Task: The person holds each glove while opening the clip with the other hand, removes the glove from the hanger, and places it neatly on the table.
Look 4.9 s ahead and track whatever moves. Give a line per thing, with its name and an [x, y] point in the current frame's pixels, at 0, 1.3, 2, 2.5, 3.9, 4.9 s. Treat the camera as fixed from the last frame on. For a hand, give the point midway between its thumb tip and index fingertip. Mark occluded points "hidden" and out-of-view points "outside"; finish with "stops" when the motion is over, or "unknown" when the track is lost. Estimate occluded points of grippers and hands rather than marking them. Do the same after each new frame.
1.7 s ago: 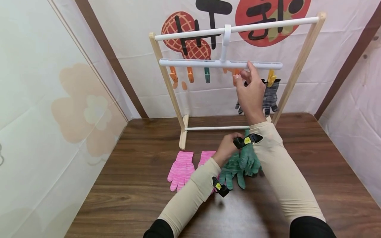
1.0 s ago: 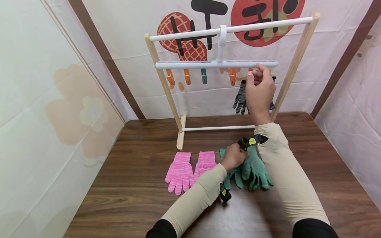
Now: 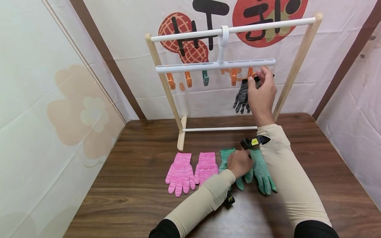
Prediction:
gray striped glove: [243, 97] [243, 97] [245, 94] [245, 95] [247, 100] [239, 110]
left hand: [241, 159] [224, 97] [230, 94] [231, 93] [233, 96] [230, 105]

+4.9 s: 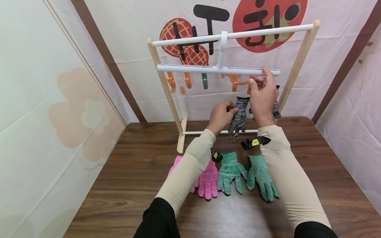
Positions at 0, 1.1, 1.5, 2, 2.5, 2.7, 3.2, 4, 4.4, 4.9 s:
gray striped glove: [239, 117] [222, 158] [215, 179] [198, 211] [174, 220] [168, 220] [165, 220] stops
left hand: [230, 108] [210, 150] [203, 171] [184, 198] [161, 204] [156, 205] [154, 205] [153, 175] [178, 151] [206, 116]

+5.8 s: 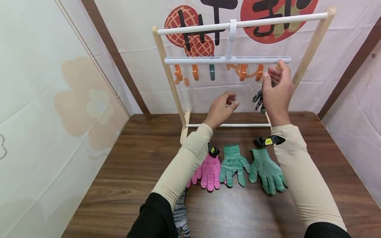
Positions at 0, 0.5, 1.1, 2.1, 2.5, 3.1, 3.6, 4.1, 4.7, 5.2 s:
gray striped glove: [260, 98] [260, 98] [260, 98] [260, 98] [260, 98] [260, 98] [260, 98] [260, 98] [271, 111] [272, 117]
left hand: [230, 99] [232, 99] [234, 98] [238, 98] [238, 99] [238, 101] [237, 102] [242, 99] [253, 98] [252, 100]
right hand: [264, 65] [273, 64] [281, 65] [283, 62] [279, 60] [281, 63] [279, 65] [276, 68] [274, 70] [273, 72]

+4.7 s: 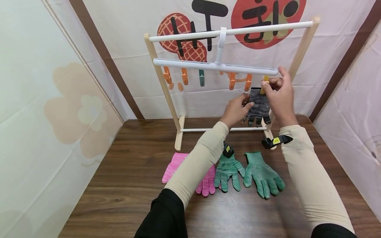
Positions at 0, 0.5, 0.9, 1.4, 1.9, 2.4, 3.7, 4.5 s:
gray striped glove: [259, 107] [258, 111] [257, 113] [249, 116] [240, 121] [237, 132] [212, 217] [209, 220]
left hand: [245, 100] [244, 103] [243, 104] [236, 108] [232, 114] [226, 126] [198, 200] [189, 197]

